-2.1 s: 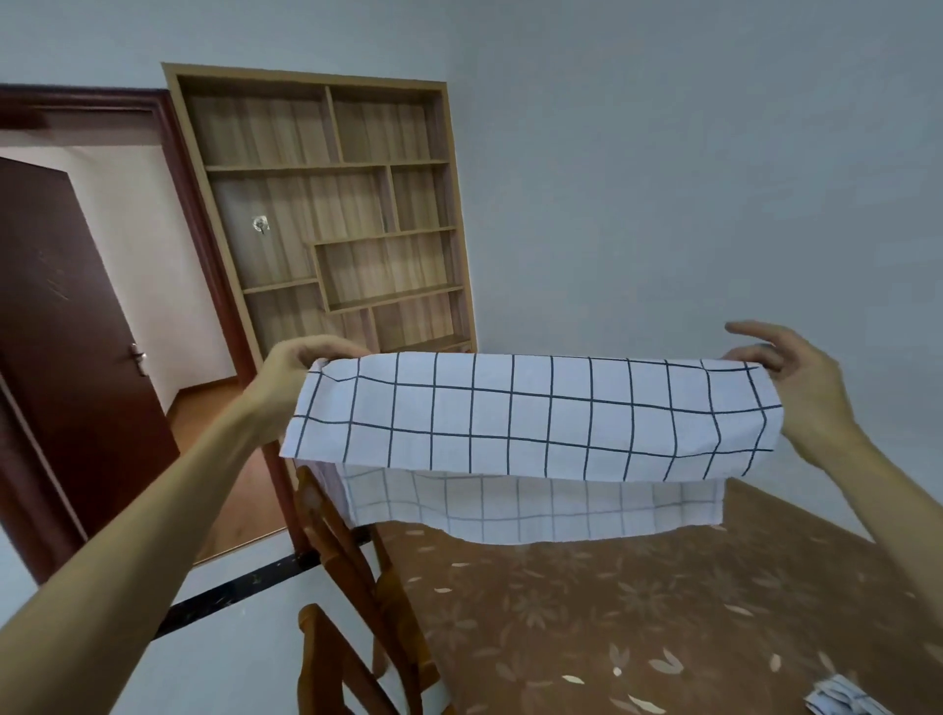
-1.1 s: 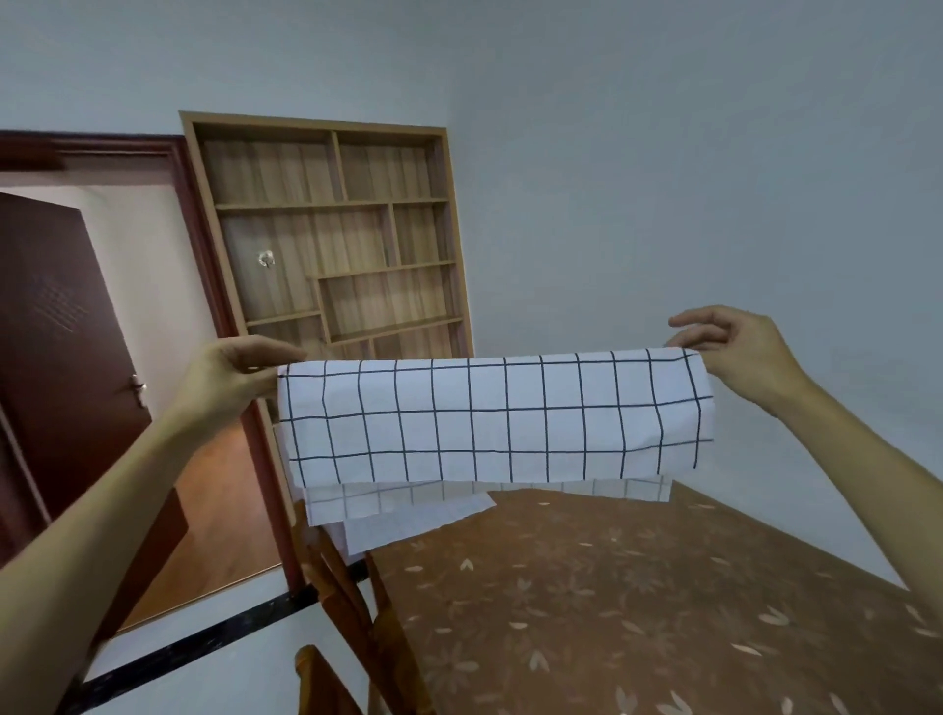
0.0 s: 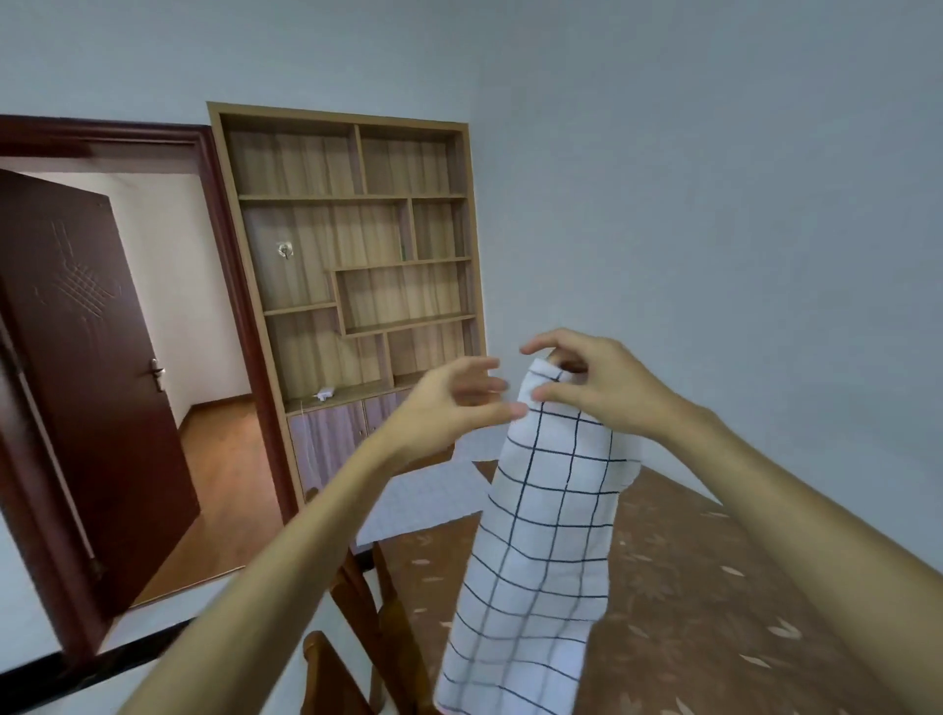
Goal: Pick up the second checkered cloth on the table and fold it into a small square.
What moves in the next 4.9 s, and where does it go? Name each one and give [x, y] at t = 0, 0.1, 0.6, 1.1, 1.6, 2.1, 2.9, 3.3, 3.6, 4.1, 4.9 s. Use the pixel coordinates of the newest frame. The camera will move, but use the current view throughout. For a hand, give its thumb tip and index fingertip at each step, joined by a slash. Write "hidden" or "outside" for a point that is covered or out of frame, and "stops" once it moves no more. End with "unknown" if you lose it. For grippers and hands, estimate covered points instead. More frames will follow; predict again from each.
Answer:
white checkered cloth: [538, 545] [560, 546] [548, 529] [523, 526] [519, 524] [542, 527] [518, 549] [525, 537] [532, 522] [517, 550] [531, 525]
left hand: [521, 415]/[505, 368] [543, 425]/[538, 391] [501, 415]/[493, 388] [470, 394]/[476, 383] [464, 387]/[470, 381] [453, 417]/[467, 402] [452, 416]/[454, 405] [456, 424]/[452, 377] [455, 420]/[467, 405] [443, 422]/[456, 411] [460, 414]/[462, 402]
right hand: [533, 394]/[522, 354] [523, 401]/[509, 359] [593, 386]/[597, 381] [579, 380]/[569, 391] [558, 415]/[552, 403] [572, 405]/[590, 441] [582, 393]/[564, 387] [559, 430]/[557, 412] [564, 427]/[561, 404] [590, 433]/[573, 422] [611, 406]/[578, 402]

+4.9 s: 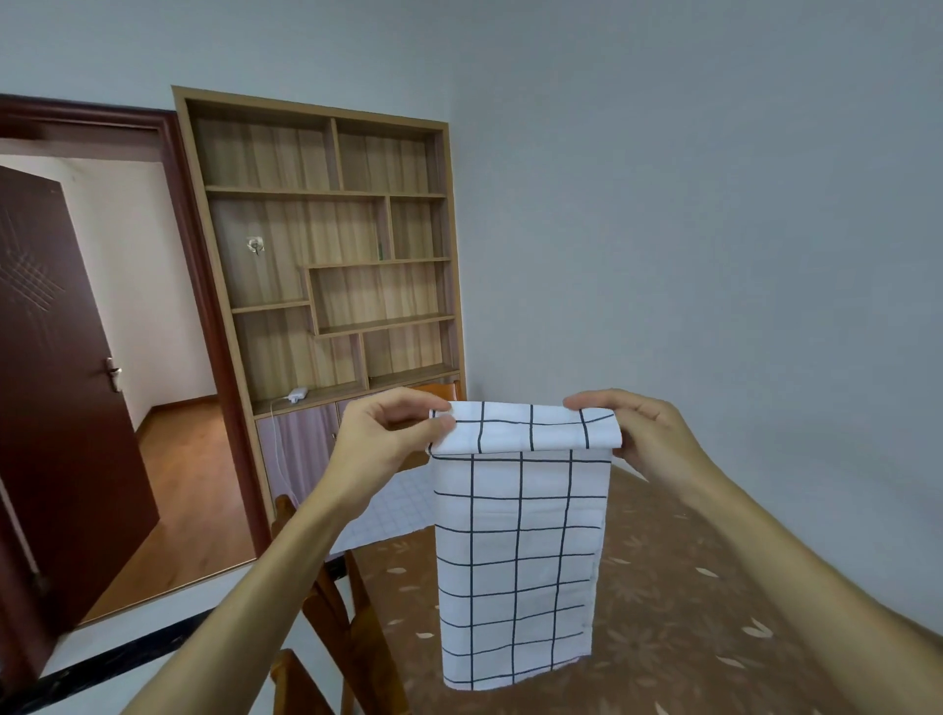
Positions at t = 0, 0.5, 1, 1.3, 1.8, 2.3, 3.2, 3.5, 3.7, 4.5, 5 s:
white checkered cloth: [520, 538] [520, 540] [520, 543] [517, 567] [507, 516] [487, 541] [502, 527] [514, 530] [519, 531] [524, 545] [518, 517]
left hand: [446, 420]/[448, 408] [447, 418]/[443, 386] [451, 457]/[469, 426] [422, 437]/[458, 445] [443, 430]/[436, 385] [436, 437]/[453, 424] [437, 445]/[442, 426] [437, 438]/[435, 397] [443, 456]/[456, 432] [428, 447]/[452, 453] [452, 457]/[449, 414]
right hand: [602, 412]/[569, 408] [564, 441]/[562, 424] [575, 448]/[571, 426] [595, 454]/[570, 449] [552, 438]/[551, 415] [553, 448]/[538, 431] [586, 406]/[561, 396] [562, 447]/[556, 439] [565, 437]/[559, 432] [605, 460]/[577, 467] [575, 459]/[562, 454]

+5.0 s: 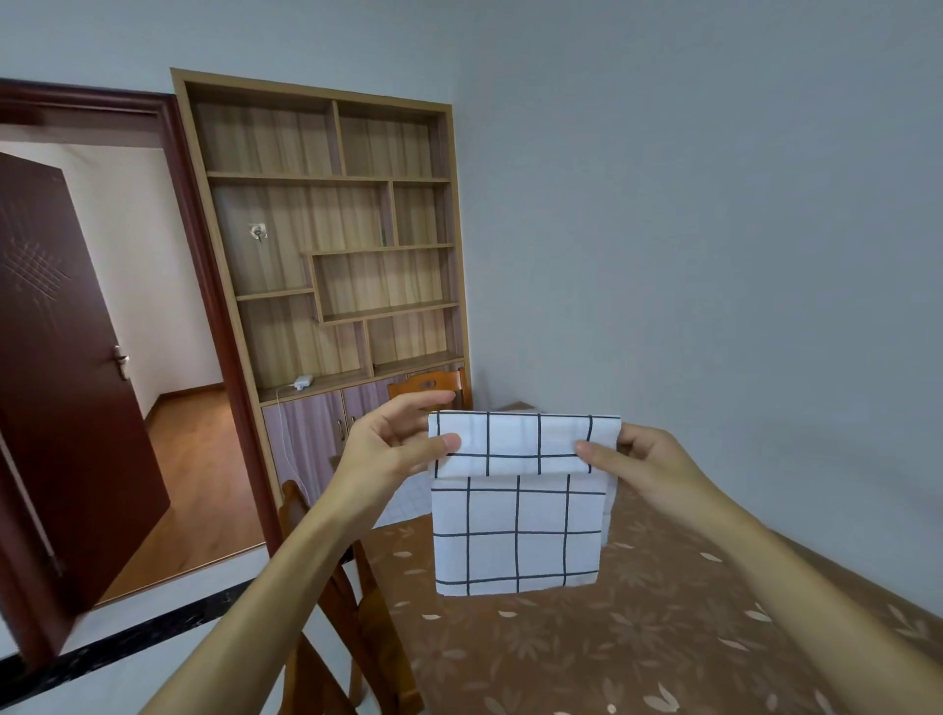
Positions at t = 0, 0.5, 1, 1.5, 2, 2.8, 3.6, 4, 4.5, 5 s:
white checkered cloth: [523, 501] [539, 504] [545, 481] [520, 472] [520, 510] [483, 448] [486, 451] [504, 457] [532, 490] [530, 557]
left hand: [456, 441]/[454, 398] [457, 439]/[476, 435] [443, 452]/[462, 441] [440, 448]/[440, 426] [516, 520]/[521, 499] [470, 441]/[462, 424] [443, 440]/[443, 429] [454, 453]/[463, 439] [474, 455]/[475, 495] [520, 520]/[520, 527]
right hand: [581, 443]/[568, 438] [585, 444]/[576, 425] [592, 451]/[583, 433] [598, 415]/[565, 415] [539, 448]/[541, 405] [496, 519]/[496, 489] [546, 475]/[543, 454] [576, 454]/[562, 430] [590, 441]/[610, 472] [536, 469]/[537, 415]

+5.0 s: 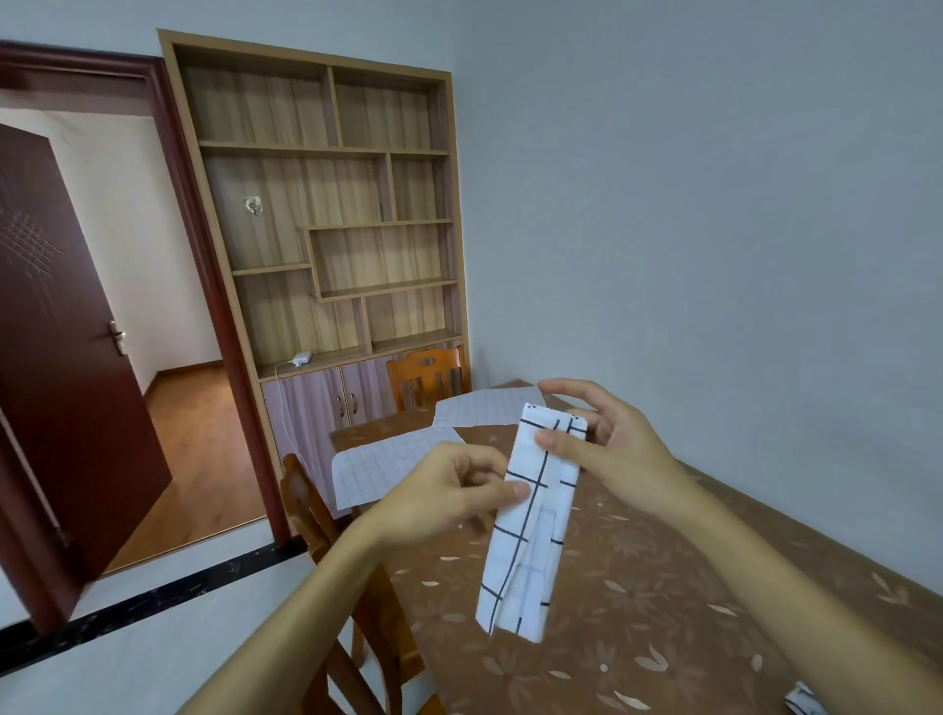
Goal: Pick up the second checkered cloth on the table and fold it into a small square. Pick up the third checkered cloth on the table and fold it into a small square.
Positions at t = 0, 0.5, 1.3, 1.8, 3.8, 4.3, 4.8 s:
white checkered cloth: [530, 519] [527, 494] [527, 575] [543, 582] [502, 637] [493, 649] [493, 649]
left hand: [521, 484]/[520, 491] [505, 493]/[515, 471] [502, 535]/[510, 523] [544, 584]/[544, 562] [451, 669]/[455, 670] [215, 678]/[232, 670] [71, 675]/[87, 666]
right hand: [537, 434]/[539, 382] [532, 493]/[518, 468] [525, 534]/[519, 532] [552, 559]/[543, 555] [511, 696]/[493, 669] [327, 645]/[326, 637] [168, 629]/[174, 616]

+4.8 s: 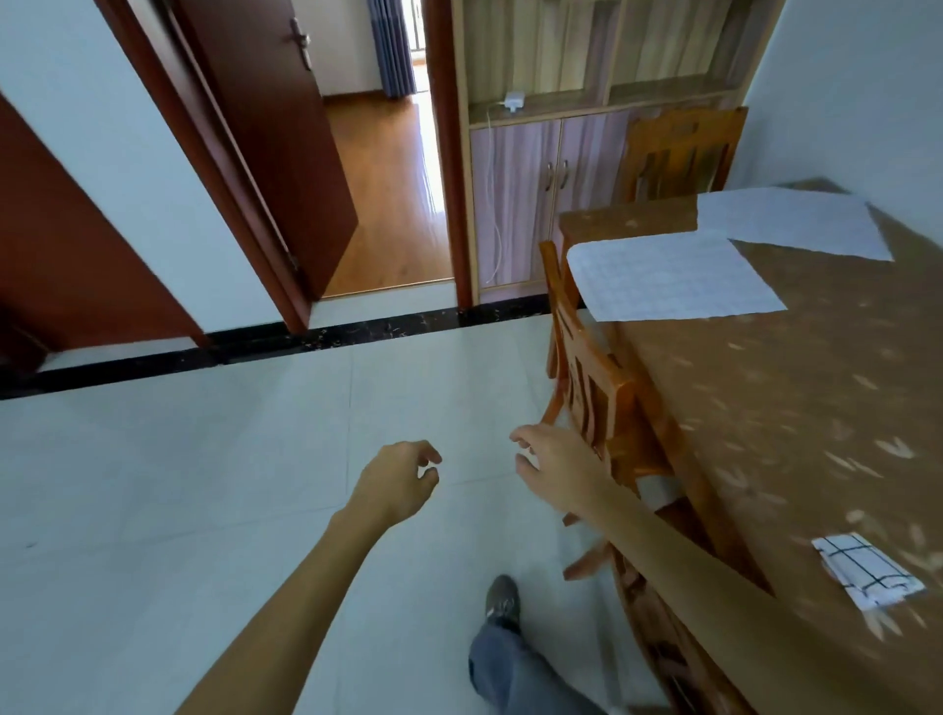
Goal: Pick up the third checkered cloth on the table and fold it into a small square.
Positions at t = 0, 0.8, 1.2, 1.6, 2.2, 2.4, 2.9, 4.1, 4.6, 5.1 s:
white checkered cloth: [670, 276] [670, 276] [670, 276] [670, 276] [670, 276] [670, 276] [655, 287] [702, 123] [724, 49] [697, 63]
left hand: [433, 466]/[437, 456] [444, 268]/[452, 269] [458, 197]/[468, 198] [509, 197]/[517, 200] [652, 227]/[658, 233] [683, 245]/[696, 251] [711, 267]/[747, 262] [748, 77]/[748, 77] outside outside
right hand: [519, 452]/[513, 433] [490, 265]/[501, 251] [498, 205]/[512, 201] [554, 193]/[562, 196] [695, 247]/[701, 251] [728, 278]/[736, 281] [758, 298]/[779, 301] [775, 99]/[775, 84] [818, 19]/outside outside

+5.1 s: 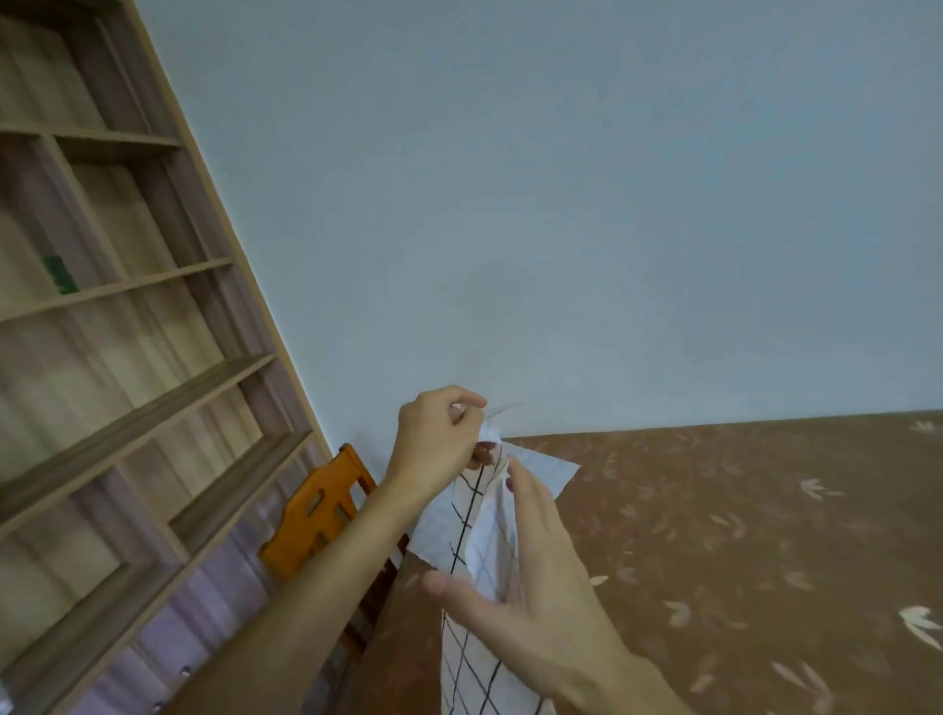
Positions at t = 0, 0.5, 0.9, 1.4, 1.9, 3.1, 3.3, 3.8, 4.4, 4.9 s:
white checkered cloth: [479, 568] [617, 579] [708, 553] [641, 505] [632, 499] [687, 503] [642, 505] [640, 508] [707, 518] [701, 510]
left hand: [460, 409]/[483, 405] [552, 449]/[548, 437] [590, 419]/[584, 438] [604, 433]/[573, 414] [585, 401]/[571, 347] [601, 410]/[594, 386] [598, 382]/[589, 366] [603, 389]/[583, 373] [609, 422]/[601, 384] [620, 399]/[612, 421]
right hand: [431, 571]/[503, 441] [646, 465]/[622, 466] [712, 426]/[753, 468] [670, 449]/[657, 435] [684, 461]/[657, 421] [769, 382]/[693, 382] [731, 444]/[684, 374] [692, 405]/[692, 417] [770, 352]/[751, 406] [799, 351]/[771, 362]

